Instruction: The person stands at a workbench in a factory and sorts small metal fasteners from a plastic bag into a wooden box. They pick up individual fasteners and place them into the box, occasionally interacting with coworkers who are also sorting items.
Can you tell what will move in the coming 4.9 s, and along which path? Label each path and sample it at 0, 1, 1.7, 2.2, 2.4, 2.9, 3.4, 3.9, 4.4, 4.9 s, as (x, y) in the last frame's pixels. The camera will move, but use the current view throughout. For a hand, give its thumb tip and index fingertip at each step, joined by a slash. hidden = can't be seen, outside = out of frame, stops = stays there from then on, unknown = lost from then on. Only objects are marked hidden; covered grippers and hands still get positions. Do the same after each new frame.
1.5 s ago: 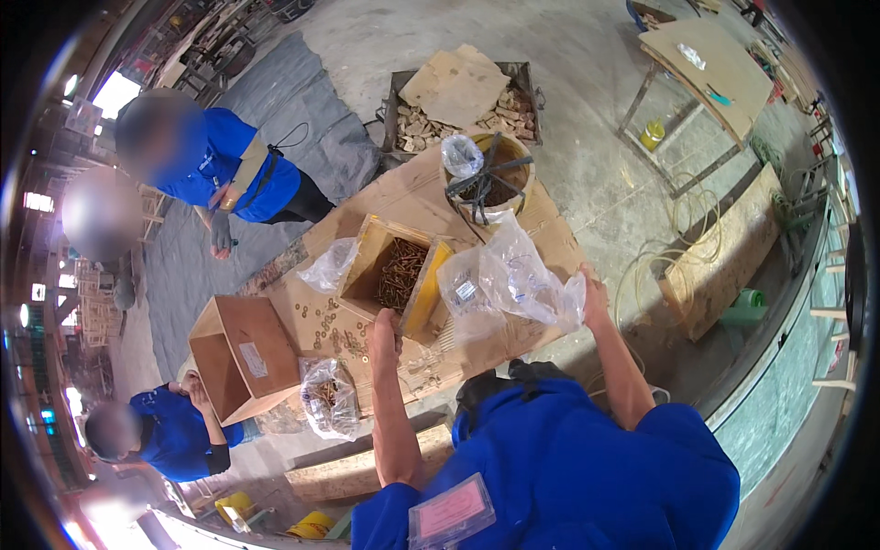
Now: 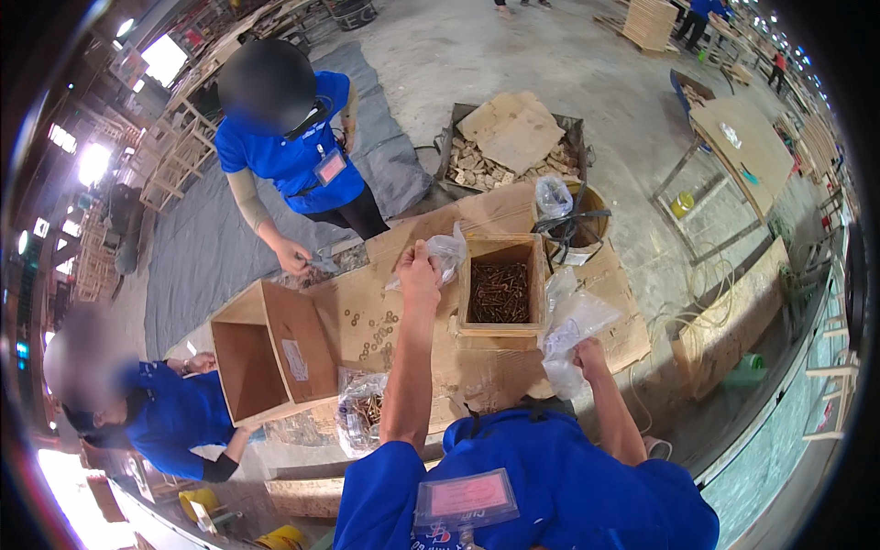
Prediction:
large clear plastic bag: (573, 330) (603, 339) (574, 335) (587, 321) stops
small plastic bag of washers: (437, 257) (433, 295) stops
left hand: (417, 238)/(424, 252) (422, 369)/(422, 359) (409, 352)/(408, 359) (486, 377)/(490, 376) (508, 371)/(510, 367) (535, 361)/(531, 349) (565, 353)/(559, 340) (556, 355)/(553, 347) (406, 377)/(402, 373) (323, 401)/(322, 401)
right hand: (576, 337)/(574, 339) (566, 332)/(553, 342) (571, 305)/(571, 313) (480, 383)/(476, 384) (490, 346)/(484, 354) (543, 336)/(531, 342) (581, 338)/(571, 347) (554, 351)/(548, 355) (526, 376)/(517, 376) (501, 388)/(493, 388)

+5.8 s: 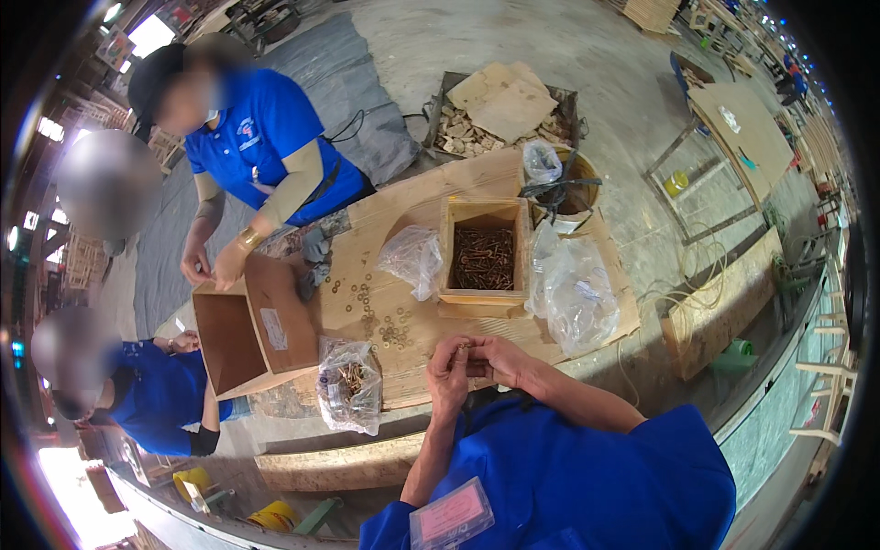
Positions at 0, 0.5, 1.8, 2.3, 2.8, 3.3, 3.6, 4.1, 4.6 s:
left hand: (464, 350)/(468, 342) (487, 346)/(492, 333) (236, 356)/(227, 357) (358, 380)/(353, 382) (364, 376)/(345, 365) (354, 367)/(358, 342) (430, 354)/(415, 333) (444, 353)/(432, 342) (468, 344)/(463, 342)
right hand: (463, 348)/(453, 346) (499, 334)/(486, 336) (471, 351)/(461, 351) (463, 370)/(456, 374) (452, 357)/(448, 365) (458, 355)/(455, 364) (458, 350)/(458, 361) (451, 352)/(446, 360) (460, 337)/(451, 340)

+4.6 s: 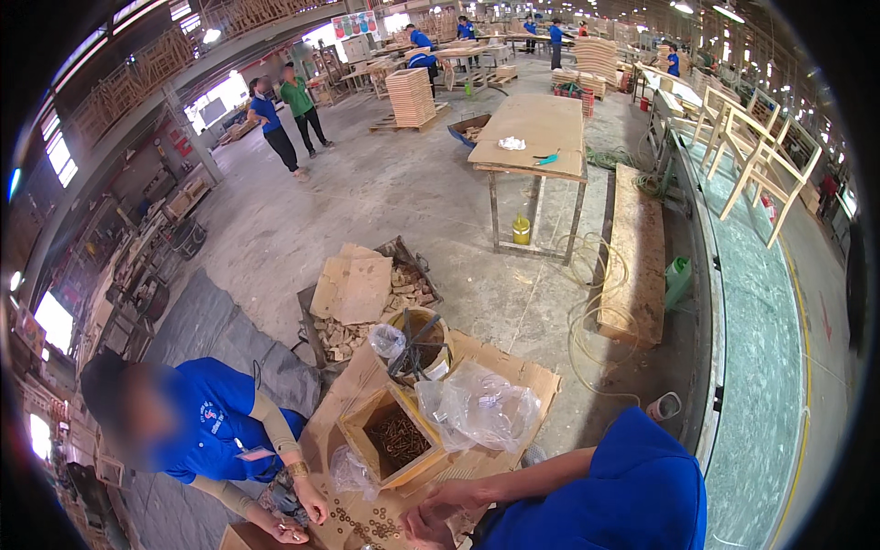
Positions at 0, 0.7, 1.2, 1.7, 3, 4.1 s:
left hand: (425, 506)/(422, 507) (446, 505)/(436, 501) (410, 535)/(409, 527) outside (430, 524)/(427, 524) outside
right hand: (423, 503)/(418, 509) (434, 487)/(431, 493) (412, 517)/(412, 526) (421, 521)/(418, 524) (469, 500)/(467, 502) (455, 539)/(459, 539)

